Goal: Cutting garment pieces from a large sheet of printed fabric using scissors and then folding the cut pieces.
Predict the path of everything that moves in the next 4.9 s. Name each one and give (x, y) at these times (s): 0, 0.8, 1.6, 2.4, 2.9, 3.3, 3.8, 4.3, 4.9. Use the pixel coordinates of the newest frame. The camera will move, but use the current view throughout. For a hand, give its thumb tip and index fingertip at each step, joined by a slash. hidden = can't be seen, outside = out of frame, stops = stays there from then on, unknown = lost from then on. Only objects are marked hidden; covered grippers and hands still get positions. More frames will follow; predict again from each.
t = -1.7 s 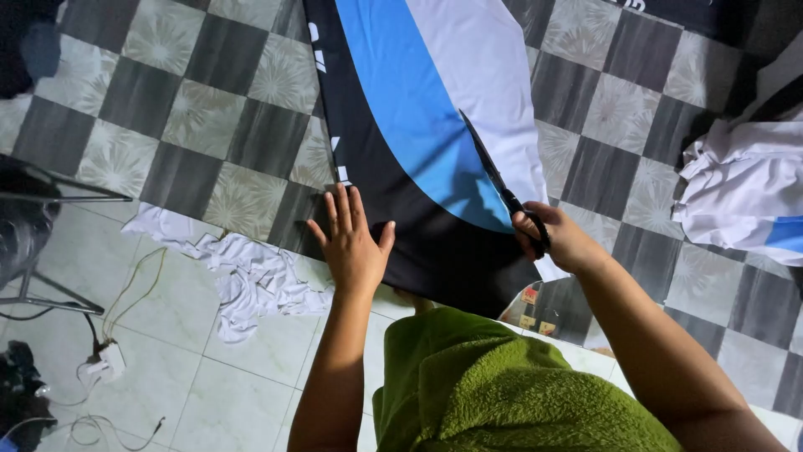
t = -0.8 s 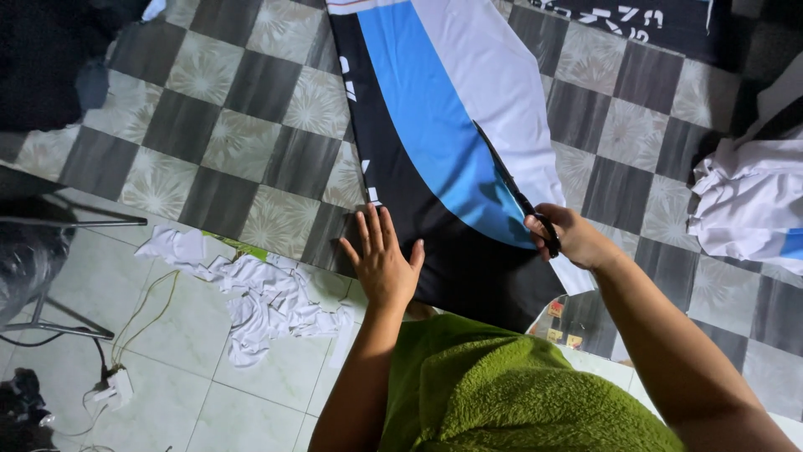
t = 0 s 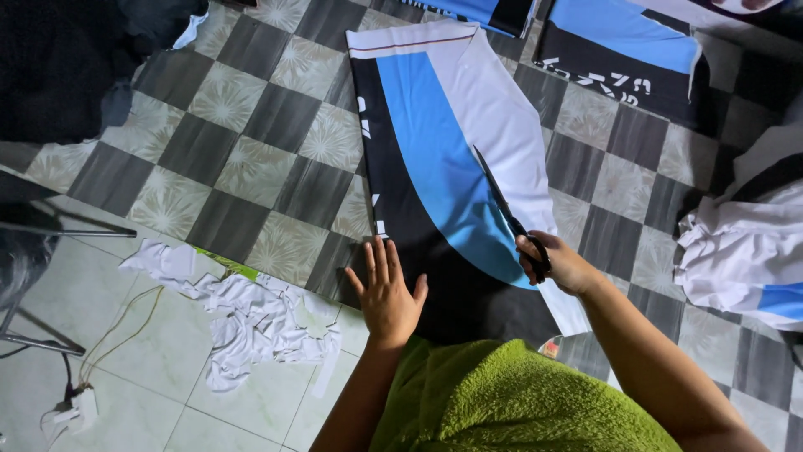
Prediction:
large black scissors: (514, 223) (508, 203) (501, 189) (494, 172) (490, 162) (480, 142) (477, 132) (473, 125) (469, 117)
left hand: (424, 277)/(390, 244) (424, 272)/(391, 238) (424, 272)/(391, 235) (424, 265)/(389, 233) stops
right hand: (512, 236)/(520, 257) (509, 218)/(514, 236) (502, 205)/(506, 217) (502, 186)/(500, 199) (491, 176)/(496, 187) (484, 151)/(490, 172) (482, 139)/(488, 162) (477, 133)/(482, 154) (472, 126)/(474, 142)

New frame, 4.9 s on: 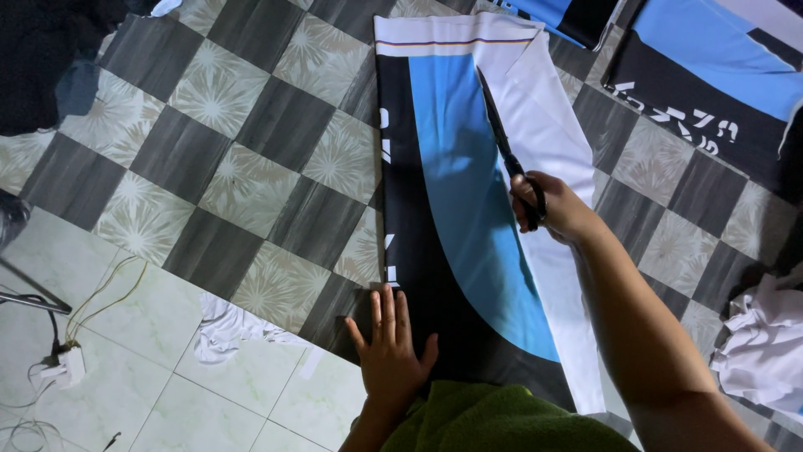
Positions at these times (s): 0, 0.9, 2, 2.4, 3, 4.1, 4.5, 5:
large black scissors: (512, 163) (502, 129) (501, 128) (495, 113) (574, 240) (594, 376) (594, 297) (508, 100)
black and blue printed fabric piece: (449, 223) (449, 223) (449, 223) (449, 223) (449, 223) (417, 249) (328, 247) (265, 170)
left hand: (435, 332)/(400, 293) (434, 333)/(400, 292) (434, 333)/(399, 292) (433, 334)/(399, 293) (433, 344)/(403, 306) (379, 390)/(365, 378) (188, 336)/(182, 336) (147, 98)/(52, 63)
right hand: (515, 177)/(513, 193) (505, 139)/(511, 170) (499, 139)/(508, 163) (489, 121)/(501, 147) (561, 290)/(589, 252) (601, 424)/(613, 380) (589, 349)/(612, 316) (494, 164)/(535, 143)

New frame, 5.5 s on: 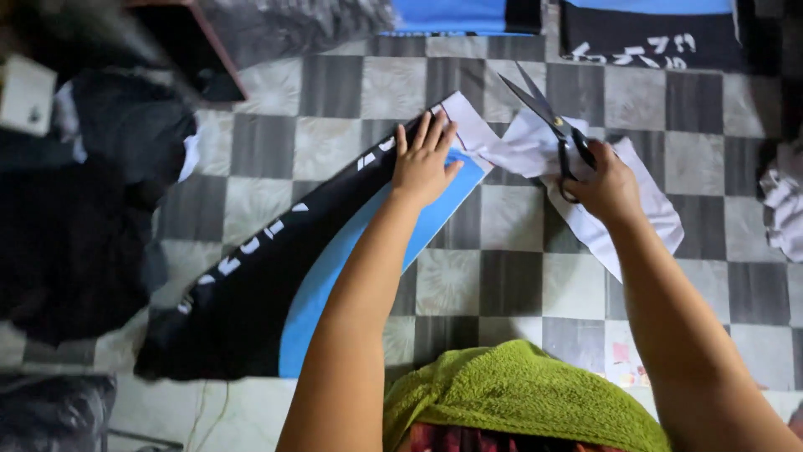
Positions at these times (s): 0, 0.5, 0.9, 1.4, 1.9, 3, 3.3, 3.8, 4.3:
large black scissors: (561, 127) (680, 184) (729, 198) (725, 193) (738, 202) (738, 202) (738, 202) (738, 202) (722, 194)
black and blue printed fabric piece: (314, 257) (343, 246) (335, 246) (340, 243) (341, 237) (366, 212) (365, 217) (373, 219) (365, 207)
white fabric offcut: (590, 195) (590, 195) (590, 195) (590, 195) (590, 195) (708, 252) (703, 253) (648, 256) (646, 252)
left hand: (459, 165)/(454, 125) (523, 224)/(512, 202) (503, 181)/(501, 182) (471, 204)/(473, 185) (326, 277)/(280, 277) (594, 190)/(599, 188) (601, 171)/(601, 163) (630, 183)/(639, 166) (590, 207)/(594, 184)
right hand: (564, 181)/(590, 146) (658, 238)/(694, 222) (691, 242)/(736, 242) (707, 249)/(740, 240) (521, 178)/(523, 138) (616, 259)/(618, 240) (625, 257)/(628, 249) (697, 231)/(699, 220) (715, 246)/(742, 232)

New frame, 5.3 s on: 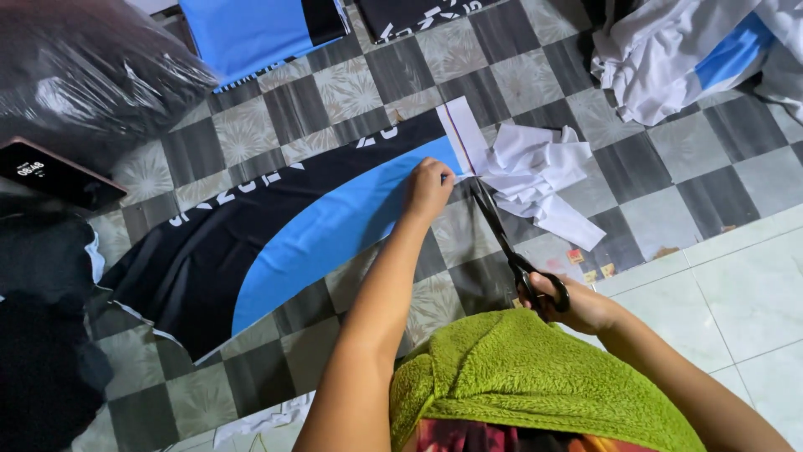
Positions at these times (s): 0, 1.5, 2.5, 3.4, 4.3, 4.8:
large black scissors: (512, 255) (485, 232) (483, 230) (475, 212) (466, 188) (460, 176)
right hand: (527, 272)/(524, 292) (486, 250)/(489, 267) (480, 250)/(491, 262) (471, 230)/(481, 244) (462, 210)/(475, 224) (454, 194)/(467, 211)

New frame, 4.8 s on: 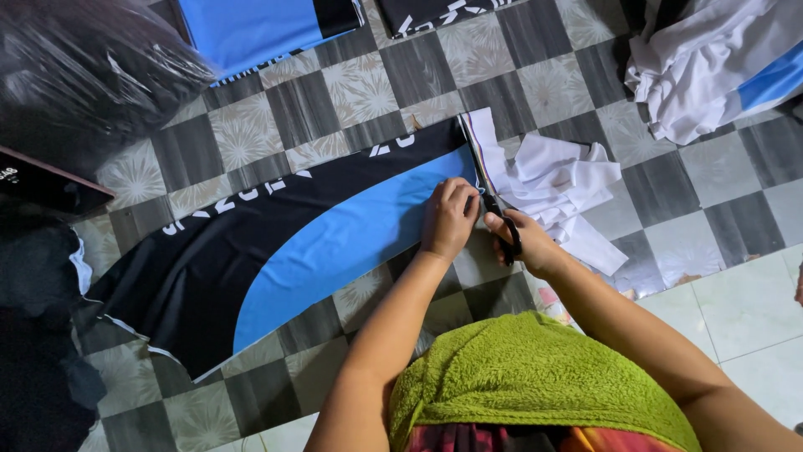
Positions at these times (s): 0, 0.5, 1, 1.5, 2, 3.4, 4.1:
large black scissors: (488, 193) (485, 185) (483, 183) (480, 172) (530, 154) (640, 119) hidden
black and blue printed fabric piece: (282, 251) (284, 247) (284, 246) (284, 246) (299, 250) (299, 250) (347, 265)
left hand: (476, 196)/(473, 198) (476, 196)/(472, 197) (478, 195)/(472, 196) (476, 193)/(470, 195) (490, 199)/(481, 186) outside (251, 339)/(238, 316)
right hand: (482, 214)/(492, 230) (478, 205)/(489, 221) (476, 203)/(487, 217) (474, 187)/(485, 203) (523, 173)/(527, 184) (626, 149)/(638, 130) (520, 210)/(521, 199)

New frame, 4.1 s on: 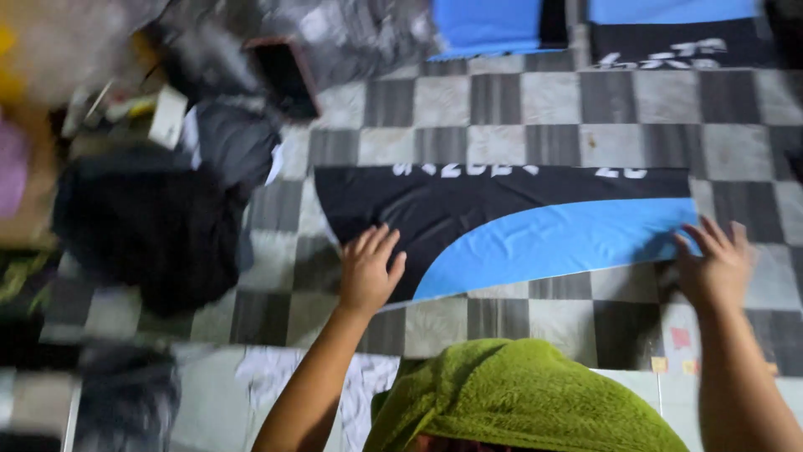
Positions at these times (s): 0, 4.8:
left hand: (402, 253)/(398, 230) (426, 197)/(407, 162)

